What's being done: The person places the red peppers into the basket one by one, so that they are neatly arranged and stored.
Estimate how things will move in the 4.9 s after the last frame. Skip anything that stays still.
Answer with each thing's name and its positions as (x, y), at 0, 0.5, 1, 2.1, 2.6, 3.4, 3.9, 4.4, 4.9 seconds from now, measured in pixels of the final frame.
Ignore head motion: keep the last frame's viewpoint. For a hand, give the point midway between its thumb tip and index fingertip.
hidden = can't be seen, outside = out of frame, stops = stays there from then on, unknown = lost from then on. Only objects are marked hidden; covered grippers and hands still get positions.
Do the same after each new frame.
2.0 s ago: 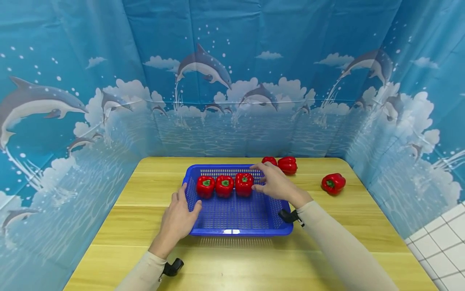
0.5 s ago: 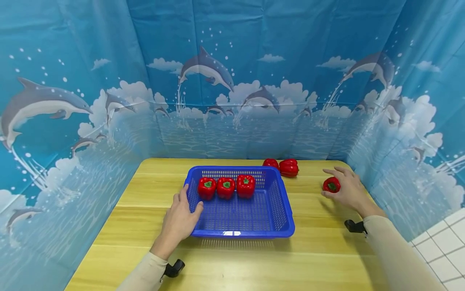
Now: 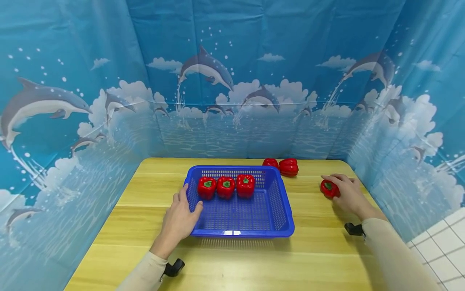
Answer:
red bell pepper: (330, 188) (326, 190) (317, 189) (299, 173) (286, 171) (263, 172) (253, 174) (243, 177) (234, 181)
right hand: (334, 187) (330, 189) (321, 187) (301, 169) (288, 168) (265, 170) (255, 173) (245, 175) (236, 179)

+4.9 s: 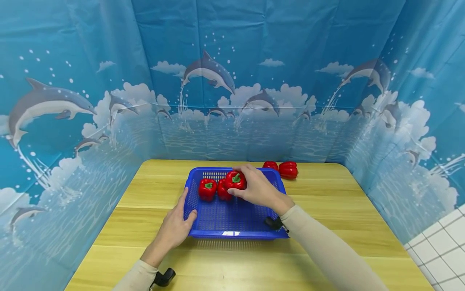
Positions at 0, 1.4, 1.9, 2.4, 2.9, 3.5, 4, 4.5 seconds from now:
red bell pepper: (235, 182) (212, 201) (209, 204) (205, 206) stops
right hand: (237, 180) (214, 198) (213, 203) (215, 203) (225, 191) (252, 173) (280, 159) (293, 162)

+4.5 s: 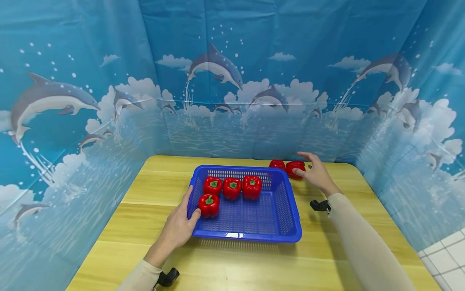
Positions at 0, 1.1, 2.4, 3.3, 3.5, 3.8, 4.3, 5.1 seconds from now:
red bell pepper: (296, 169) (297, 170) (304, 166) (302, 167) (300, 167) (297, 168) (284, 173) (262, 180)
right hand: (302, 161) (305, 167) (313, 164) (310, 165) (308, 165) (305, 165) (290, 171) (268, 178)

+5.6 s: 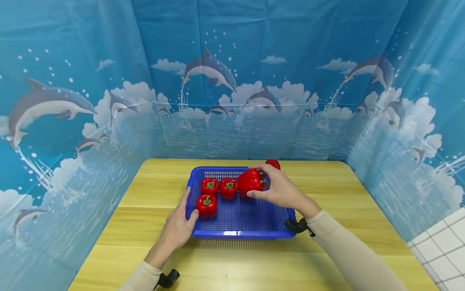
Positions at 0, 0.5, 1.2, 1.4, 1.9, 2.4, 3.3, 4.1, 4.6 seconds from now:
red bell pepper: (251, 183) (246, 188) (240, 194) (239, 194) (237, 196) (236, 199) (234, 204) (228, 206) (228, 206)
right hand: (256, 182) (250, 187) (243, 193) (242, 194) (240, 195) (242, 199) (240, 204) (239, 204) (243, 199)

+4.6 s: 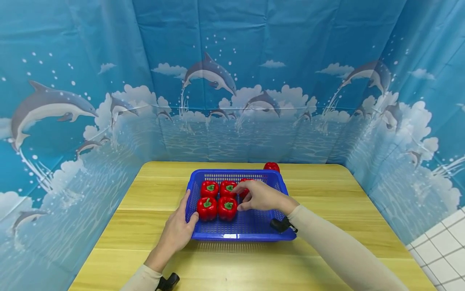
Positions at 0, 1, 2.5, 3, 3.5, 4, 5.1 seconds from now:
red bell pepper: (272, 167) (272, 167) (287, 171) (290, 173) (292, 174) (294, 174) (296, 175)
right hand: (242, 201) (272, 163) (290, 170) (297, 172) stops

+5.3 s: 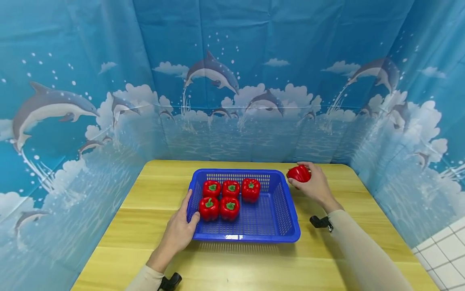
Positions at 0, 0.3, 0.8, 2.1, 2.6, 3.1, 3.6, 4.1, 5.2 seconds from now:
red bell pepper: (299, 175) (298, 171) (295, 172) (273, 180) (268, 183) (263, 190) (259, 196) (255, 203) (251, 208)
right hand: (301, 171) (301, 168) (299, 168) (275, 179) (271, 182) (264, 191) (262, 196) (258, 204) (258, 208)

